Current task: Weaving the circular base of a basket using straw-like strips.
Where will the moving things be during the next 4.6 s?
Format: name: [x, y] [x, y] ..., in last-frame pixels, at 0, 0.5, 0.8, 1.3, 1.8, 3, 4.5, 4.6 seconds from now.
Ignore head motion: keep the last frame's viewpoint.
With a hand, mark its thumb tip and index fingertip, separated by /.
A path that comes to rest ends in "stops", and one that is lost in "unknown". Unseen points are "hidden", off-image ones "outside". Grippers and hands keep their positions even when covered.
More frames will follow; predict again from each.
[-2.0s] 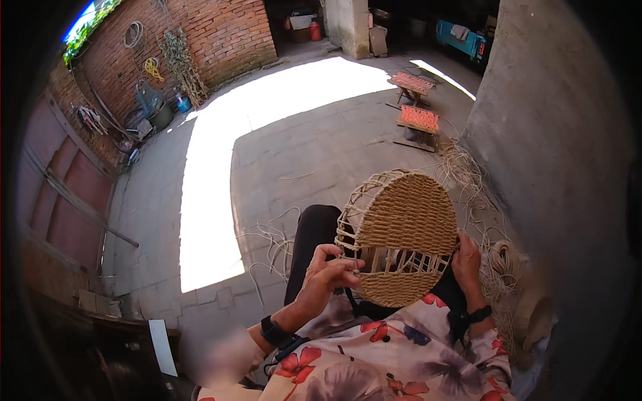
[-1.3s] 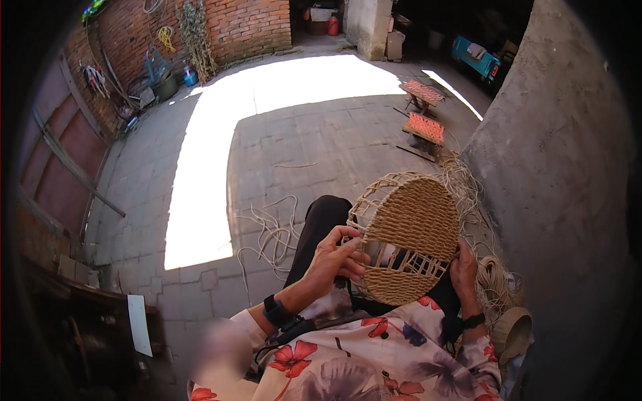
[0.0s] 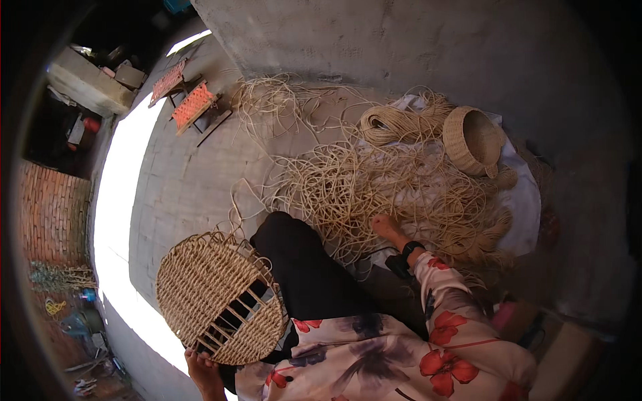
partly woven round straw basket: [221, 298] [218, 294] [226, 292] [227, 284] [215, 303] stops
long twisted straw strand: hidden hidden [371, 232] [301, 260] [265, 355] [207, 248] [247, 365] [243, 359]
left hand: [192, 345]/[193, 340] [188, 345]/[188, 340] [193, 341]/[194, 337] [199, 345]/[195, 338] [267, 377]/[279, 366] [126, 360]/[128, 356] [240, 371]/[234, 358] [246, 371]/[250, 356]
right hand: [383, 223]/[383, 224] [357, 248]/[358, 248] [374, 230]/[376, 234] [314, 239]/[300, 238] [281, 368]/[276, 354] [454, 41]/[440, 34] [256, 372]/[261, 367] [250, 372]/[258, 368]

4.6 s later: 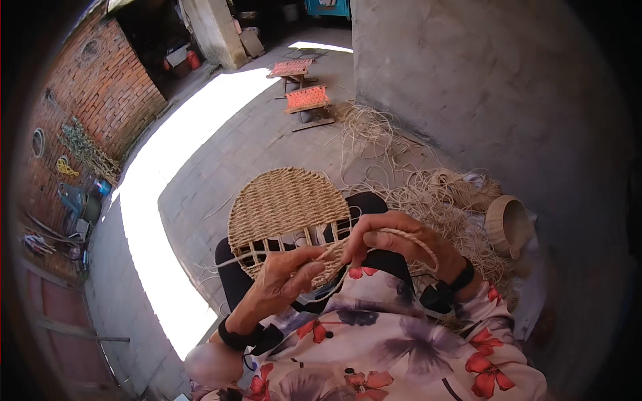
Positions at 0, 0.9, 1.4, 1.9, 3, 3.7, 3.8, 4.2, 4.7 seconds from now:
long twisted straw strand: [339, 245] [338, 265] [357, 259] [353, 278] [361, 233] [372, 240] stops
left hand: [321, 266]/[326, 260] [324, 265]/[325, 266] [292, 285]/[295, 290] [292, 294]/[295, 297] [343, 223]/[351, 212] [353, 241]/[360, 225] [349, 243]/[356, 229] [345, 237]/[347, 228] [348, 264]/[350, 263]
right hand: [364, 238]/[353, 253] [340, 275]/[334, 267] [414, 236]/[414, 239] [429, 214]/[427, 209] [372, 239]/[374, 236] [364, 208]/[364, 205] [359, 208]/[358, 207] [362, 210]/[358, 211] [365, 213]/[362, 212]

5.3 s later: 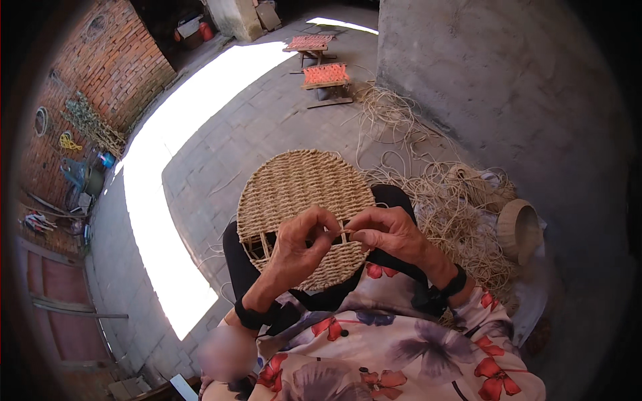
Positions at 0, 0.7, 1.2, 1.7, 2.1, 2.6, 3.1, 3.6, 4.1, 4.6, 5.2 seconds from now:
long twisted straw strand: [344, 232] [352, 228] [351, 233] [333, 235] [391, 243] [321, 238] [378, 241] [380, 240] stops
left hand: [330, 233]/[333, 229] [341, 238]/[352, 214] [261, 239]/[260, 221] [299, 239]/[300, 217] [313, 243]/[326, 220] [274, 241]/[278, 225] [282, 242]/[286, 231] [259, 242]/[264, 233] [259, 254]/[263, 247] [265, 250]/[268, 240] [303, 236]/[311, 210]
right hand: [358, 236]/[349, 232] [357, 235]/[360, 233] [385, 205]/[382, 200] [343, 241]/[341, 237] [325, 240]/[326, 237] [330, 232]/[330, 225] [309, 248]/[306, 246] [320, 241]/[318, 243] [320, 242]/[319, 243] stops

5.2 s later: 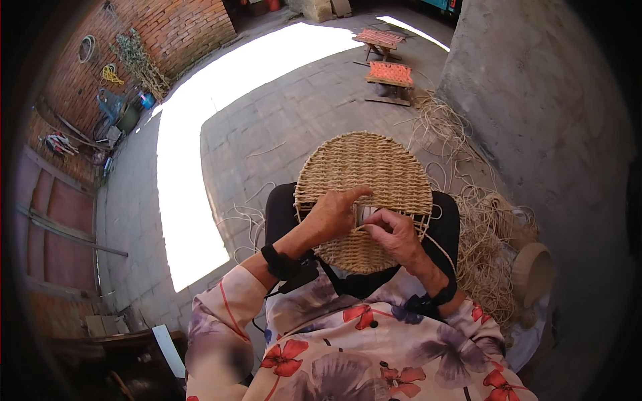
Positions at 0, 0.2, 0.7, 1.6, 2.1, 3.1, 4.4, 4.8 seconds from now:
left hand: [355, 216]/[369, 193] [352, 215]/[368, 191] [349, 217]/[364, 203] [347, 220]/[368, 202] [340, 231]/[347, 212] [341, 232]/[340, 227] stops
right hand: [367, 229]/[367, 226] [365, 228]/[369, 224] [366, 226]/[369, 226] [361, 227]/[365, 225] [376, 217]/[379, 214] [356, 228]/[360, 227] [354, 233]/[355, 226] [363, 221]/[363, 223]

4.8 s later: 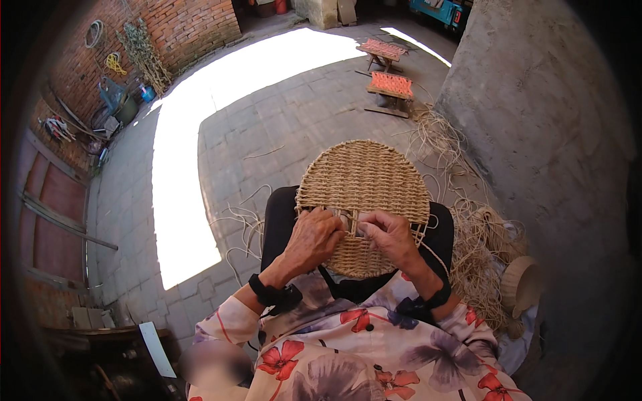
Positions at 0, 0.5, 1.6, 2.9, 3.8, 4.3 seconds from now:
right hand: [361, 227]/[361, 229] [355, 237]/[357, 233] [351, 239]/[354, 229] [353, 229]/[361, 229] [360, 233]/[361, 230] [355, 236]/[354, 239]

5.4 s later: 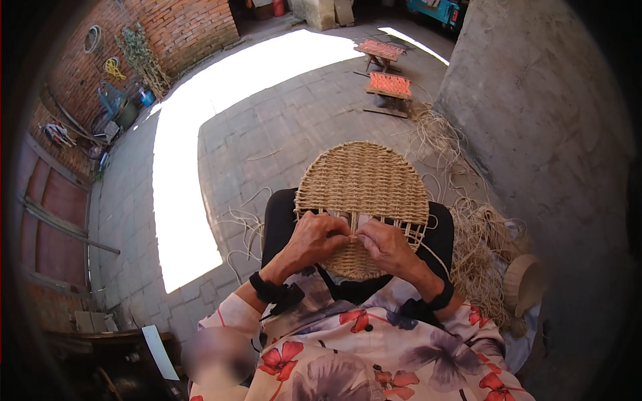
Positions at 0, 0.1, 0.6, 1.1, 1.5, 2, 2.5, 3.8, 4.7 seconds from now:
long twisted straw strand: [422, 246] [423, 245] [422, 246] [422, 245] [422, 244] [425, 247] [383, 239] [429, 244] [431, 245]
left hand: [346, 241]/[344, 235] [348, 240]/[345, 235] [345, 232]/[346, 229] [347, 237]/[346, 233] [350, 237]/[350, 234] [347, 239]/[347, 235] [337, 234]/[341, 228] [370, 243]/[373, 239] [404, 248]/[405, 240]
right hand: [359, 239]/[361, 234] [360, 241]/[361, 237] [356, 243]/[358, 238] [364, 236]/[368, 232] [365, 230]/[371, 228] [378, 238]/[380, 231] [389, 240]/[394, 239] [443, 251]/[448, 249] [445, 251]/[448, 252]

